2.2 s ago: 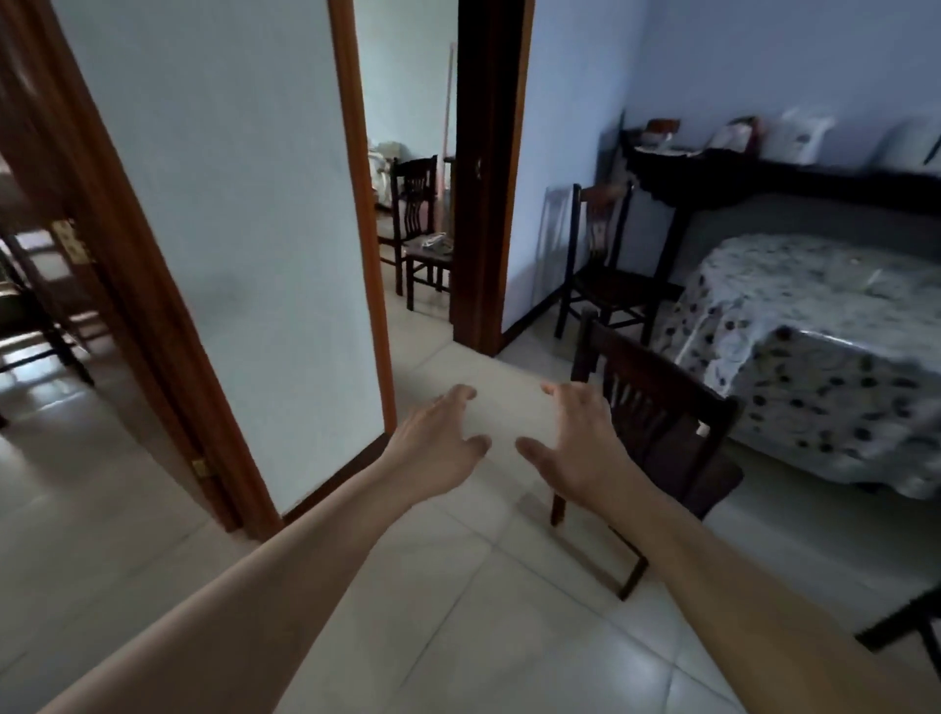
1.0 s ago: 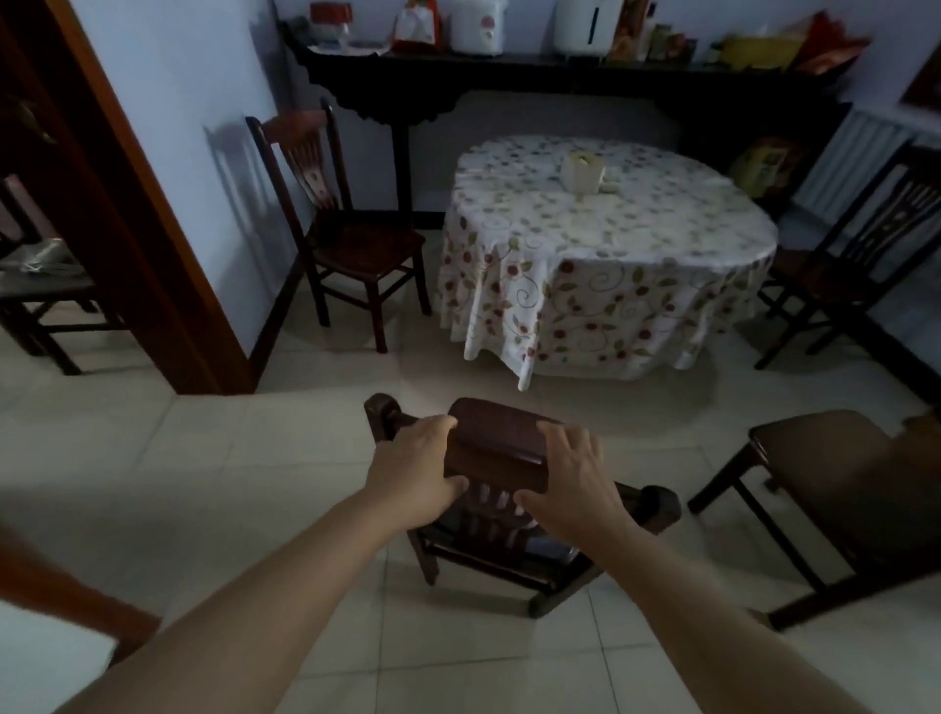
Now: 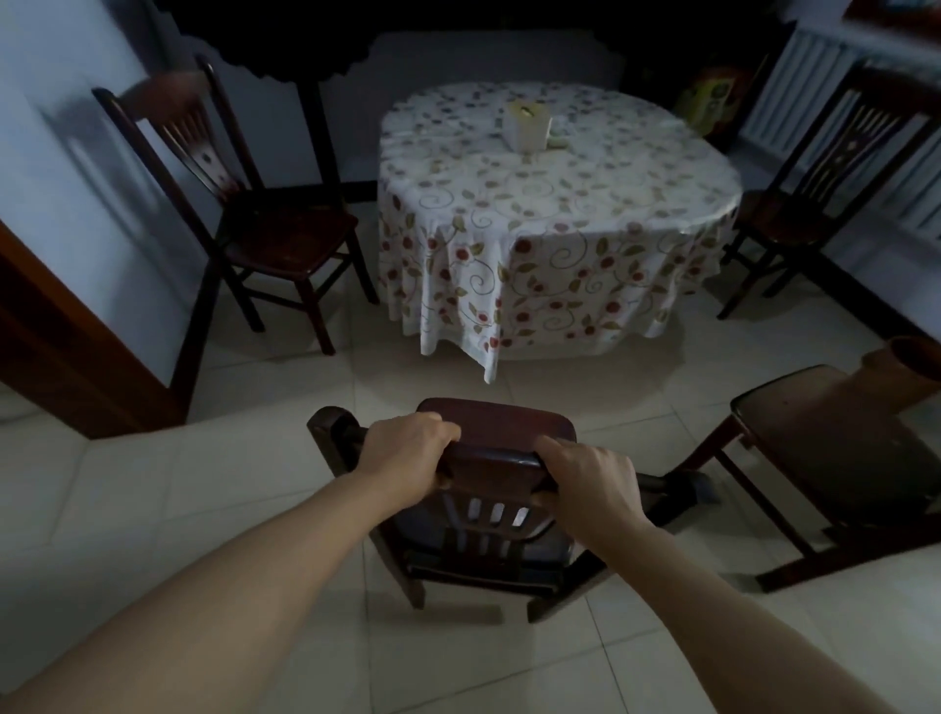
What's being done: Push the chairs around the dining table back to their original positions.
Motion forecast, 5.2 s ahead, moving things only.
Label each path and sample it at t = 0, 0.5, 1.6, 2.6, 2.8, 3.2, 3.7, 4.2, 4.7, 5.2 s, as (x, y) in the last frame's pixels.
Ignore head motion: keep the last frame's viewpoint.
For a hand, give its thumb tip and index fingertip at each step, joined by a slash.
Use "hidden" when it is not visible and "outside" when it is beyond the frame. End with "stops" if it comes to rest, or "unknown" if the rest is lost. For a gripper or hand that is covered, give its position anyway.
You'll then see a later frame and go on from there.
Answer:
dark wooden slat-back chair: (493, 504) (496, 432) (508, 310) (516, 318) (516, 318) (498, 326) stops
left hand: (455, 471)/(454, 450) (477, 318)/(469, 294) (504, 179)/(497, 161) (508, 204)/(521, 184) (512, 186)/(523, 176) (526, 165)/(517, 137) (424, 117)/(405, 91) (273, 103)/(255, 73) (191, 81)/(177, 60) (128, 69)/(122, 47)
right hand: (527, 483)/(536, 460) (536, 323)/(541, 296) (543, 178)/(543, 161) (575, 205)/(569, 189) (570, 195)/(562, 178) (547, 165)/(540, 140) (439, 125)/(433, 97) (295, 109)/(294, 81) (211, 79)/(212, 55) (147, 73)/(155, 54)

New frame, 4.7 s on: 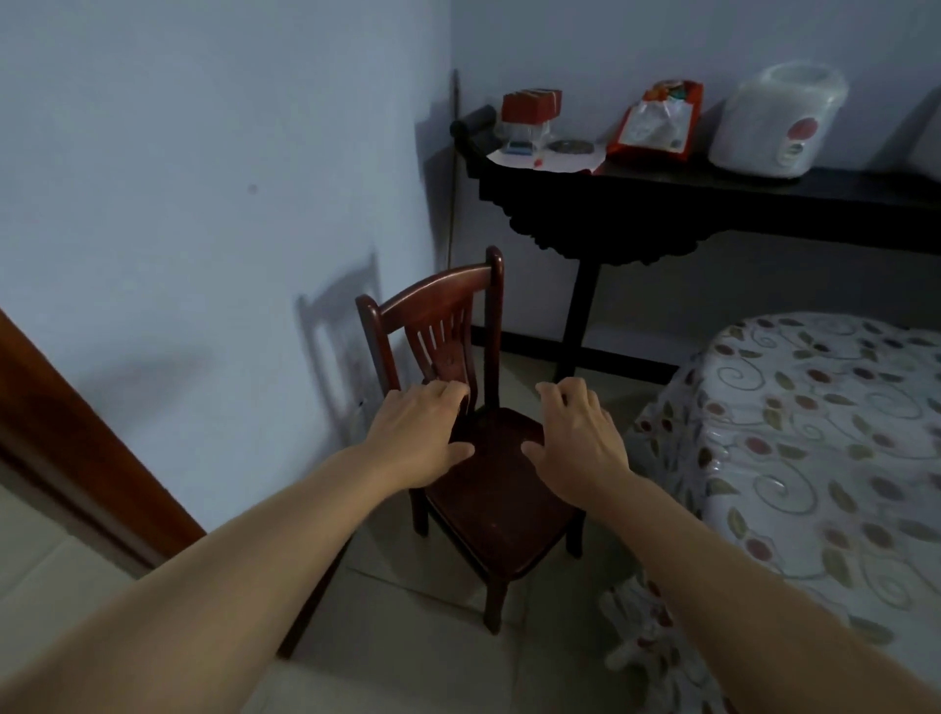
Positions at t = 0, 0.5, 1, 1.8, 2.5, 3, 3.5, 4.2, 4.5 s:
reddish wooden chair with several stickers: (470, 434) (470, 434) (460, 430) (480, 441) (517, 464) (565, 491) (603, 532) (631, 518) (612, 513)
left hand: (482, 440)/(472, 382) (397, 332)/(405, 292) (400, 278)/(416, 264) (442, 287)/(463, 279) (490, 289)/(507, 282) (558, 315)/(577, 294) (617, 343)/(654, 330) (643, 344)/(677, 331) (603, 350)/(638, 338)
right hand: (519, 437)/(537, 383) (420, 345)/(444, 313) (411, 294)/(434, 275) (405, 293)/(449, 275) (459, 294)/(495, 271) (565, 317)/(583, 306) (637, 352)/(665, 343) (663, 359)/(685, 353) (639, 360)/(654, 354)

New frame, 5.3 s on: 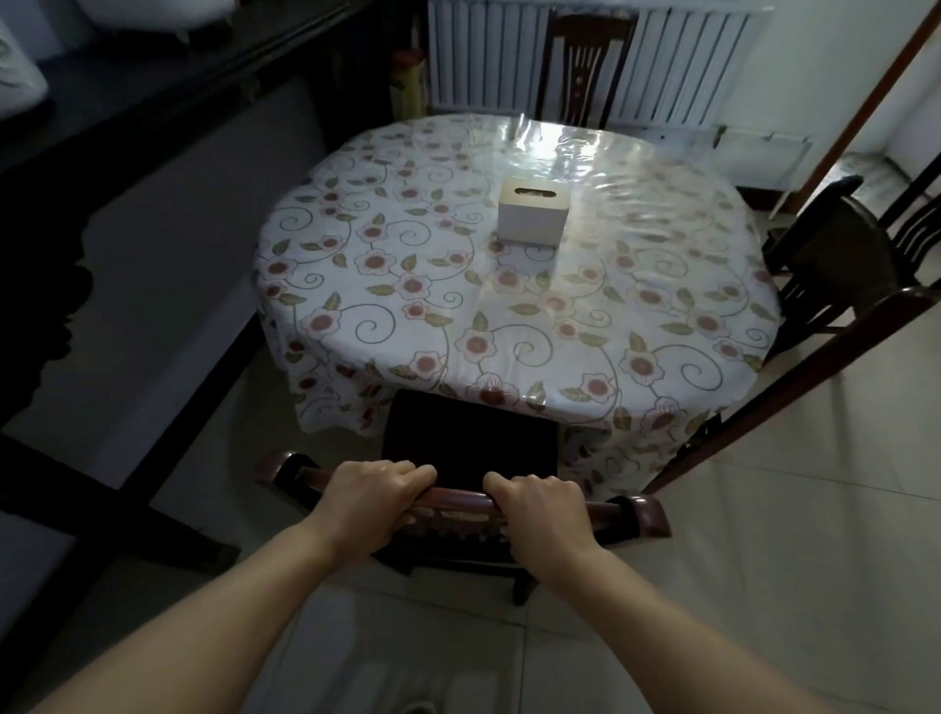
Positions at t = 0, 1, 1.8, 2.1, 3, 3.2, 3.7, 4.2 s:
reddish wooden chair with several stickers: (463, 508) (392, 498) (379, 466) (384, 474) (367, 474) (365, 475) (346, 460) (349, 460)
left hand: (400, 544)/(420, 490) (326, 537)/(344, 479) (328, 475)/(338, 435) (332, 477)/(331, 434) (297, 437)/(265, 453) (251, 481)/(263, 448) (231, 423)/(251, 394) (243, 427)/(259, 394)
right hand: (519, 507)/(493, 482) (429, 500)/(417, 479) (428, 515)/(420, 469) (471, 477)/(456, 448) (520, 482)/(519, 479) (520, 476)/(519, 476) (480, 463)/(480, 463) (491, 457)/(498, 448)

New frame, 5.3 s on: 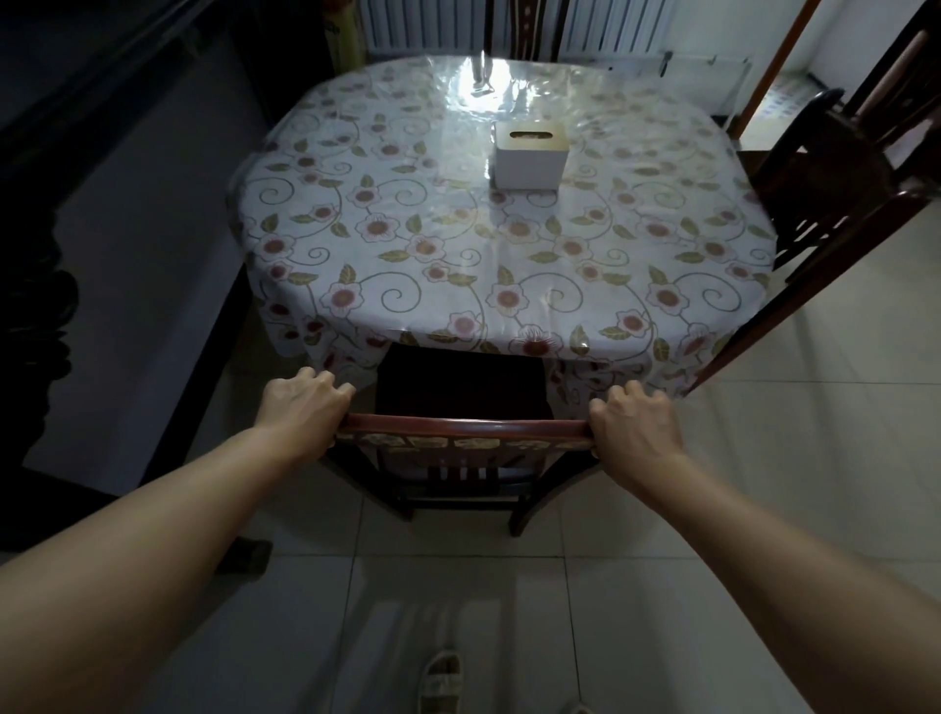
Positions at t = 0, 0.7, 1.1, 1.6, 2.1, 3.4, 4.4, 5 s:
reddish wooden chair with several stickers: (463, 449) (638, 309) stops
left hand: (339, 432)/(345, 387) (580, 374)/(547, 328) (790, 354)/(760, 300) outside outside outside outside outside
right hand: (596, 420)/(596, 404) (680, 403)/(686, 343) (896, 383)/(903, 313) outside outside outside outside outside

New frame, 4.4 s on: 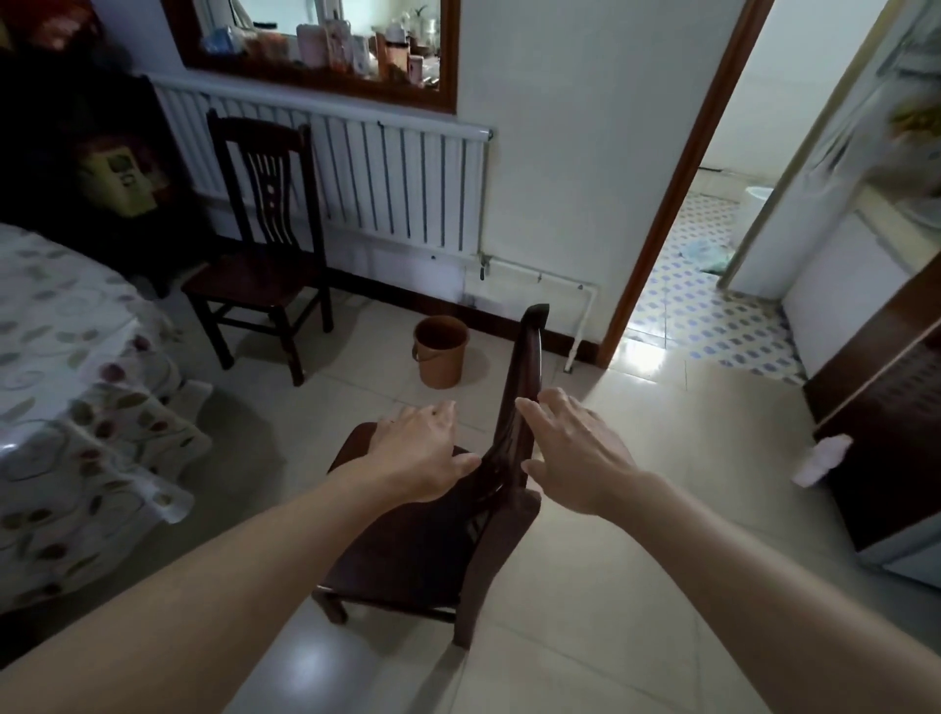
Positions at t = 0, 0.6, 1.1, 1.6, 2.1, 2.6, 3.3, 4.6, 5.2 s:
dark wooden chair with a square label: (456, 515) (456, 515) (458, 481) (447, 487) (402, 482) (316, 456) (147, 464) (93, 461) (83, 454)
left hand: (480, 448)/(454, 394) (571, 429)/(516, 418) (547, 428)/(511, 417) (505, 437)/(490, 433) (384, 402)/(363, 389) (239, 362)/(223, 346) outside outside outside
right hand: (517, 454)/(515, 388) (562, 400)/(515, 362) (547, 405)/(505, 384) (513, 393)/(501, 385) (418, 363)/(395, 350) (289, 325)/(267, 309) (65, 323)/(40, 307) (39, 356)/(14, 352) (38, 349)/(15, 341)

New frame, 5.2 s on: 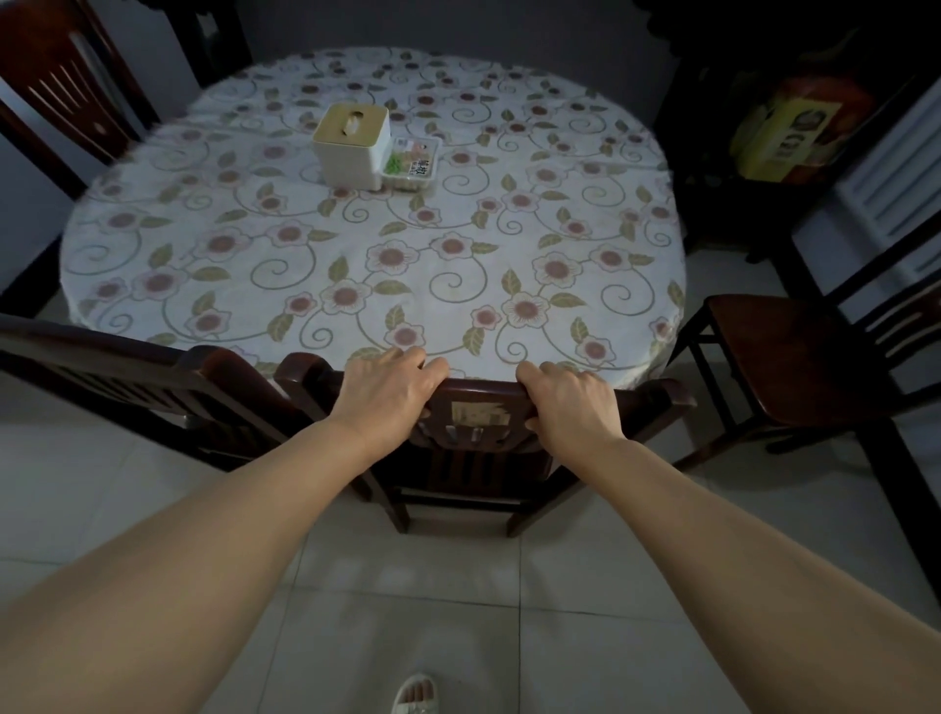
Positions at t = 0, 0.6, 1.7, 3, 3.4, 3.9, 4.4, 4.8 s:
left hand: (405, 388)/(433, 368) (488, 401)/(463, 337) (909, 353)/(888, 278) outside outside outside outside outside
right hand: (535, 406)/(530, 380) (522, 403)/(531, 326) outside outside outside outside outside outside

